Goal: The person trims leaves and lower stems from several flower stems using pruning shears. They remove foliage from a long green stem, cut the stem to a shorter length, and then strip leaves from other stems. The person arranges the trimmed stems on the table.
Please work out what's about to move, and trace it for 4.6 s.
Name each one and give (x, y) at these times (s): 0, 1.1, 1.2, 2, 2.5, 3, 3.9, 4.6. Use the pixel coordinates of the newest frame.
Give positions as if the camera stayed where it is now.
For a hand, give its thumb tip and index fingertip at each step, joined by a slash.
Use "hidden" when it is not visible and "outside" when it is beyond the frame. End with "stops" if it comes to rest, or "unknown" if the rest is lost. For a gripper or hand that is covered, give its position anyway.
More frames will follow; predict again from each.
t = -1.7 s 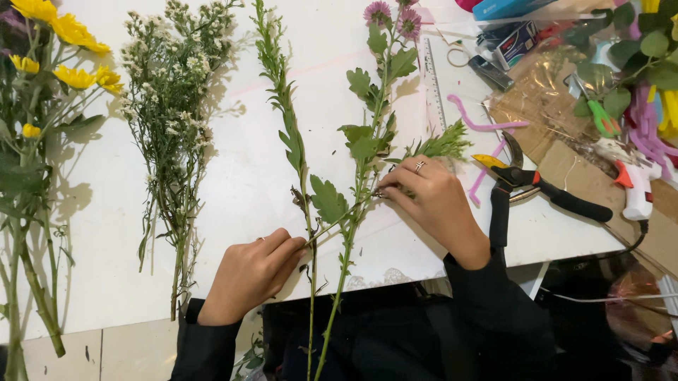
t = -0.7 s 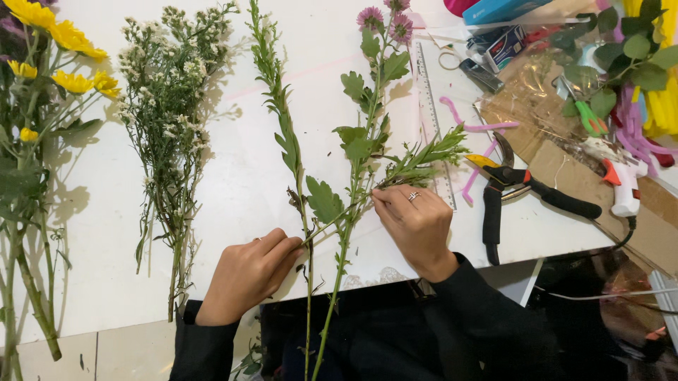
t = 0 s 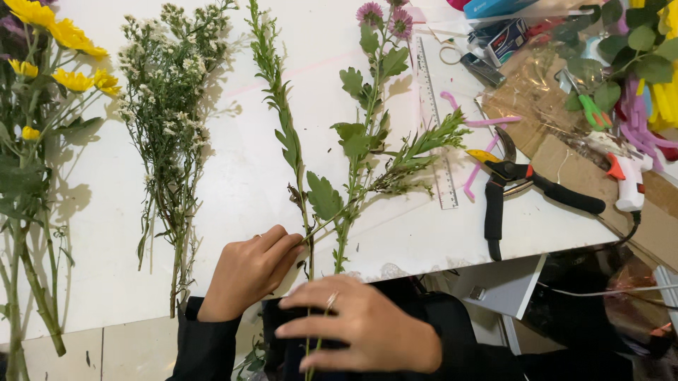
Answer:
green leafy stem with bushy tip: (373, 188) (372, 185) (369, 189) (364, 149) (135, 145) (70, 183) (64, 188) (64, 188)
purple chrysanthemum stem with broad leaves: (357, 169) (357, 169) (357, 169) (357, 169) (357, 169) (375, 171) (367, 168) (367, 168)
left hand: (303, 255)/(297, 250) (302, 254)/(297, 249) (303, 255)/(296, 248) (293, 255)/(294, 248) (182, 241)/(198, 226) (88, 237)/(100, 229) (117, 236)/(84, 218) (304, 178)/(272, 185)
right hand: (302, 370)/(281, 339) (369, 199)/(368, 193) (341, 221)/(339, 215) (380, 228)/(370, 221) (337, 224)/(365, 230) (371, 222)/(380, 229) (309, 245)/(307, 231) (308, 242)/(316, 240)

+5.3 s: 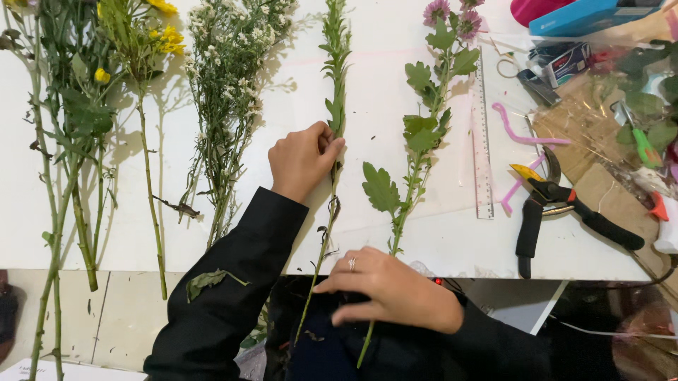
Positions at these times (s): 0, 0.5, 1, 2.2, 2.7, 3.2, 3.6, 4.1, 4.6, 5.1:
slender green stem with narrow leaves: (337, 153) (335, 154) (333, 154) (332, 140) (333, 132) (326, 127) (331, 128) (327, 126) (331, 127) (330, 130)
left hand: (341, 147)/(328, 151) (338, 143)/(326, 151) (336, 142)/(325, 148) (336, 130)/(334, 143) (338, 123)/(341, 127) (330, 116)/(334, 117) (335, 121)/(341, 125) (327, 115)/(334, 120) stops
right hand: (328, 331)/(325, 300) (330, 226)/(331, 206) (342, 247)/(346, 241) (325, 335)/(329, 320) (336, 157)/(327, 150) (332, 170)/(333, 169) (340, 194)/(341, 189) (343, 216)/(343, 207) (334, 160)/(332, 162) (340, 172)/(341, 172)

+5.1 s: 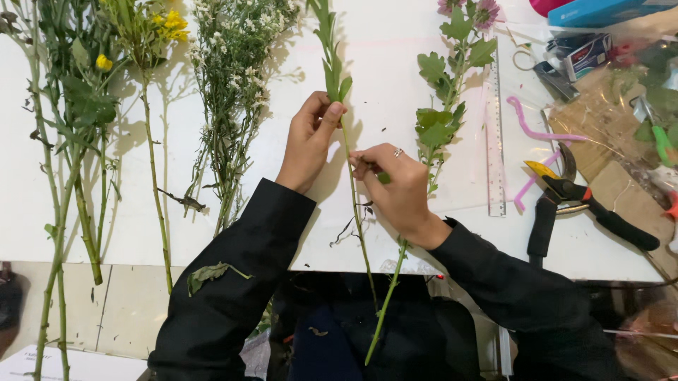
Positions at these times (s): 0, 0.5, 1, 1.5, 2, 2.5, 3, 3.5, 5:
left hand: (338, 108)/(344, 115) (335, 107)/(343, 117) (339, 108)/(346, 118) (341, 110)/(348, 119) (341, 111)/(344, 122) (344, 112)/(344, 123) (348, 116)/(347, 127) (349, 118)/(352, 127) (340, 112)/(340, 127)
right hand: (353, 165)/(354, 166) (364, 196)/(366, 192) (379, 198)/(361, 194) (356, 208)/(359, 205) (368, 271)/(374, 259) (372, 238)/(383, 245) (347, 316)/(341, 297) (349, 233)/(361, 243) (374, 275)/(350, 266)

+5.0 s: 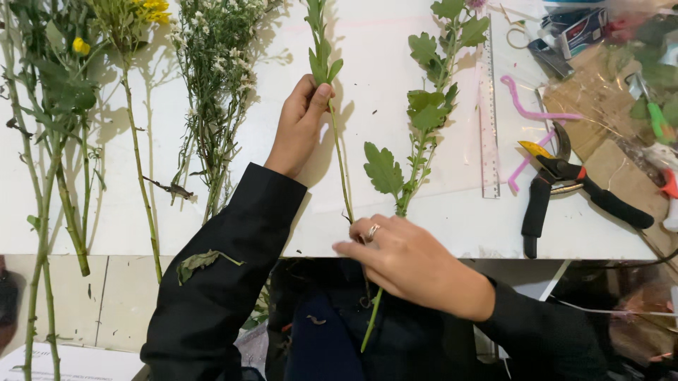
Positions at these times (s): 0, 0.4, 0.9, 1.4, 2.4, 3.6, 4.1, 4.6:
slender green stem with narrow leaves: (332, 106) (332, 108) (330, 108) (329, 107) (316, 107) (322, 106) (357, 132) (361, 137)
purple chrysanthemum stem with broad leaves: (423, 138) (423, 138) (423, 138) (423, 138) (423, 138) (423, 138) (433, 145) (525, 114)
left hand: (326, 93)/(327, 109) (326, 93)/(326, 109) (326, 92)/(327, 107) (325, 91)/(325, 103) (307, 81)/(316, 98) (316, 92)/(324, 106) (362, 135)/(354, 137) (370, 138)/(356, 144)
right hand: (364, 259)/(340, 250) (341, 232)/(373, 222) (338, 237)/(381, 238) (332, 285)/(354, 297) (373, 288)/(365, 289) (377, 271)/(391, 263) (410, 224)/(422, 220) (493, 194)/(501, 189)

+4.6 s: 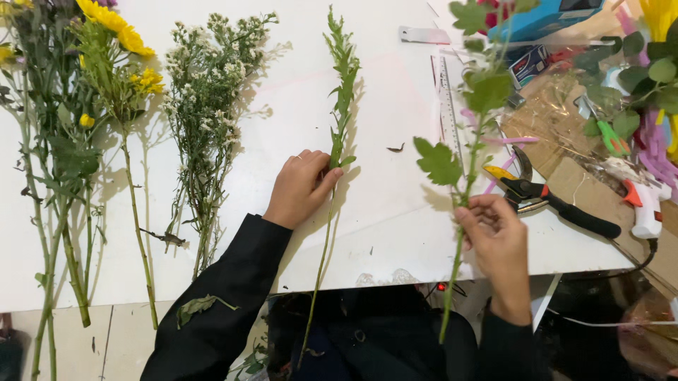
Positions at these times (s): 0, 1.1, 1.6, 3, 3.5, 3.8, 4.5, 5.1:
slender green stem with narrow leaves: (335, 175) (190, 160) (192, 168) (343, 176) (332, 181) (327, 181) (280, 158) (288, 162)
purple chrysanthemum stem with broad leaves: (476, 143) (460, 134) stops
bunch of small white flowers: (206, 140) (203, 130) (206, 119) (351, 133) (344, 138) (337, 136) (290, 120) (300, 122)
left hand: (342, 175)/(332, 181) (206, 180)/(185, 166) (220, 173)/(197, 162) (357, 175)/(341, 162) (348, 182)/(332, 168) (342, 183)/(325, 168) (298, 161)/(285, 145) (307, 164)/(292, 144)
right hand: (459, 217)/(467, 211) (480, 199)/(483, 194) (496, 192)/(504, 187) (369, 163)/(369, 152) (380, 160)/(368, 159) (388, 157)/(379, 150) (365, 294)/(330, 265) (383, 194)/(364, 186)

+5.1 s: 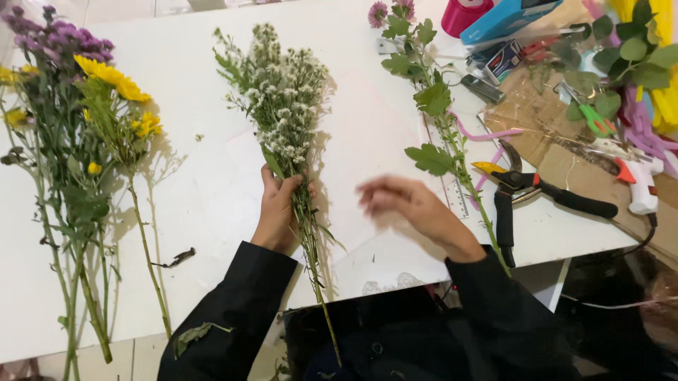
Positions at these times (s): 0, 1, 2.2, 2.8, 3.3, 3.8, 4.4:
slender green stem with narrow leaves: (284, 185) (317, 194) (309, 181) (307, 185) (321, 176) (320, 168) (317, 165)
bunch of small white flowers: (290, 146) (324, 150) (328, 144) (333, 152) (341, 149) stops
left hand: (302, 185)/(285, 168) (337, 202)/(319, 184) (319, 194)/(308, 173) (315, 196)/(312, 186) (334, 197)/(320, 189) (328, 194)/(320, 189) (328, 193)/(316, 193)
right hand: (374, 204)/(357, 199) (337, 185)/(338, 187) (367, 169)/(369, 162) (371, 178)/(381, 191) (359, 175)/(376, 184) (356, 171)/(373, 179) (361, 166)/(373, 185)

